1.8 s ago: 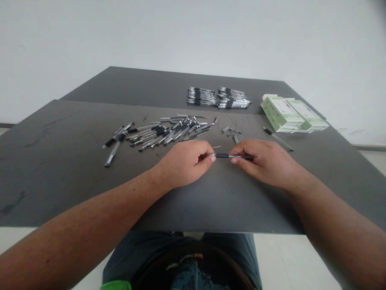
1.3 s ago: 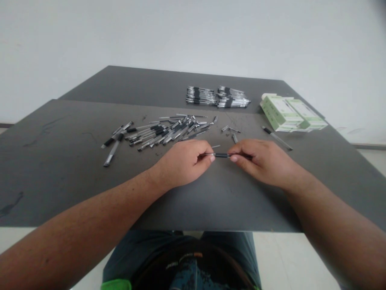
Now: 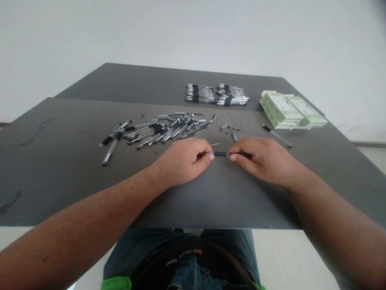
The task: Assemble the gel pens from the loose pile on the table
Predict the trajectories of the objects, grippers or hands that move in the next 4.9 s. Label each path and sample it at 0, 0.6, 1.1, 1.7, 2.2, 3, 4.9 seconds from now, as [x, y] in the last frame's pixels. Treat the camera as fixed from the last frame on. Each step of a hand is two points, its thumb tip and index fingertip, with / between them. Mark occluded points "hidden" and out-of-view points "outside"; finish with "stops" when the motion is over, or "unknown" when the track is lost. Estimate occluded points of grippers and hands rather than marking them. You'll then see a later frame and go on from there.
gel pen with black grip and silver tip: [231, 155] [231, 155] [231, 155] [231, 155] [231, 155] [233, 148] [249, 129]
left hand: [210, 156]/[209, 158] [210, 156]/[209, 159] [210, 157]/[210, 159] [210, 158]/[210, 160] [210, 157]/[209, 159] [175, 123]/[177, 122] [191, 135]/[191, 134]
right hand: [231, 156]/[230, 157] [231, 156]/[229, 158] [231, 157]/[229, 156] [230, 157]/[229, 157] [230, 157]/[229, 157] [234, 151]/[232, 151] [246, 131]/[246, 132]

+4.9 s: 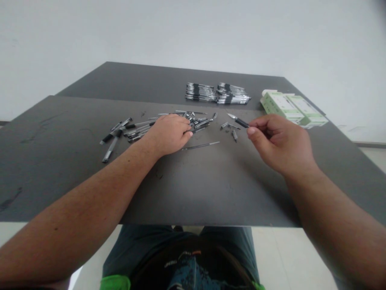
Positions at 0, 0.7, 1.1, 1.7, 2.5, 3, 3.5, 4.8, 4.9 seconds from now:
gel pen with black grip and silver tip: [249, 127] [247, 129] [246, 131] [244, 131] [241, 136] [239, 141] [237, 142] [234, 147] [234, 147]
clear pen cap with black clip: hidden hidden hidden hidden [197, 124] [204, 123] [210, 132] [211, 142] [211, 142]
left hand: [191, 133]/[191, 133] [190, 133]/[192, 132] [190, 134]/[189, 137] [189, 130]/[193, 130] [200, 127]/[203, 121] [204, 125]/[200, 122] [208, 135]/[208, 130] [212, 143]/[205, 149] [212, 143]/[205, 149]
right hand: [246, 129]/[247, 130] [246, 132]/[245, 132] [245, 134]/[243, 133] [245, 134]/[244, 134] [240, 139]/[237, 138] [240, 142]/[235, 141] [238, 145]/[234, 145] [236, 148]/[233, 150] [236, 149]/[232, 151]

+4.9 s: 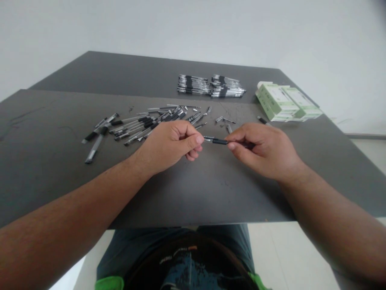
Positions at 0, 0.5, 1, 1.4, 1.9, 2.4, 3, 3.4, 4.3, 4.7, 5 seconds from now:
gel pen with black grip and silver tip: [229, 143] [229, 143] [225, 136] [220, 139] [212, 126] [226, 130] stops
clear pen cap with black clip: [204, 139] [205, 139] [195, 132] [192, 135] [188, 126] [196, 127] stops
left hand: [205, 139]/[198, 146] [205, 141]/[205, 139] [198, 129]/[199, 132] [201, 138]/[202, 138] [195, 124]/[189, 137] [197, 133]/[200, 125] [198, 136]/[201, 129] [197, 131]/[200, 124] [196, 131]/[200, 128] [198, 132]/[199, 128] [196, 133]/[199, 123]
right hand: [231, 144]/[227, 147] [230, 145]/[227, 147] [234, 140]/[227, 138] [228, 141]/[222, 140] [237, 127]/[233, 126] [237, 126]/[232, 131] [233, 133]/[231, 136] [234, 134]/[229, 135] [235, 134]/[231, 134] [235, 132]/[231, 132] [234, 133]/[230, 135]

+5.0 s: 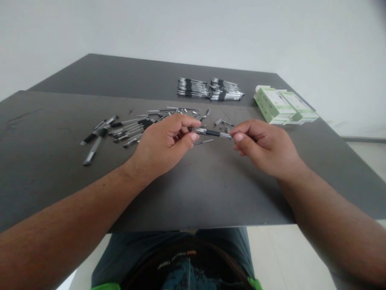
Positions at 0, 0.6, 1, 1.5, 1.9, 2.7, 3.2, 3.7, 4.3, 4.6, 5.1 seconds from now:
gel pen with black grip and silver tip: [227, 135] [233, 124] [203, 94] [200, 96] [203, 99] hidden hidden hidden hidden hidden hidden
clear pen cap with black clip: [198, 130] [215, 117] [186, 93] hidden hidden hidden hidden hidden hidden hidden hidden
clear pen barrel with black grip: hidden hidden hidden hidden hidden [270, 131] [268, 132] [261, 126] [258, 128] stops
left hand: [196, 135]/[198, 126] [195, 138]/[199, 128] [196, 140]/[202, 134] [199, 142]/[204, 139] [198, 143]/[204, 142] [194, 142]/[199, 141] [187, 134]/[192, 131] [179, 131]/[185, 131] [175, 147]/[175, 146] [177, 147]/[173, 151] [178, 142]/[175, 146]
right hand: [233, 136]/[229, 138] [237, 127]/[236, 127] [204, 94]/[204, 97] [197, 97]/[200, 96] [207, 92]/[208, 92] [268, 115]/[265, 113] [263, 130]/[259, 127] [258, 123]/[254, 120] [255, 126]/[251, 122] [251, 125]/[250, 123] [253, 126]/[248, 125]

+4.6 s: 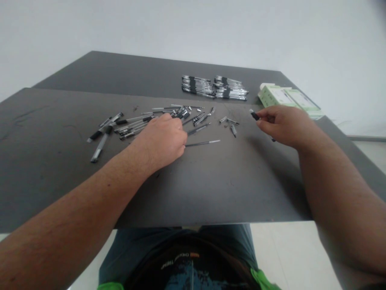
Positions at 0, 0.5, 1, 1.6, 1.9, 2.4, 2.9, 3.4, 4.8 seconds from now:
clear pen barrel with black grip: [262, 126] [261, 125] [251, 141] [253, 139] [253, 139] [250, 132] stops
thin black ink refill: [200, 143] [206, 141] [209, 140] [212, 135] [213, 135] [212, 128] [210, 122] [212, 125] [212, 126]
left hand: [182, 144]/[178, 149] [184, 139]/[181, 143] [186, 136]/[185, 141] [189, 135]/[192, 134] [193, 135]/[194, 137] [188, 125]/[190, 128] [182, 117]/[183, 123] [184, 120]/[184, 125] [186, 121]/[185, 126]
right hand: [256, 122]/[255, 120] [258, 124]/[253, 122] [232, 142]/[228, 143] [234, 138]/[232, 140] [234, 139]/[232, 140] [237, 137]/[232, 131] [242, 130]/[236, 132] [240, 132]/[235, 134] [239, 133]/[234, 135]

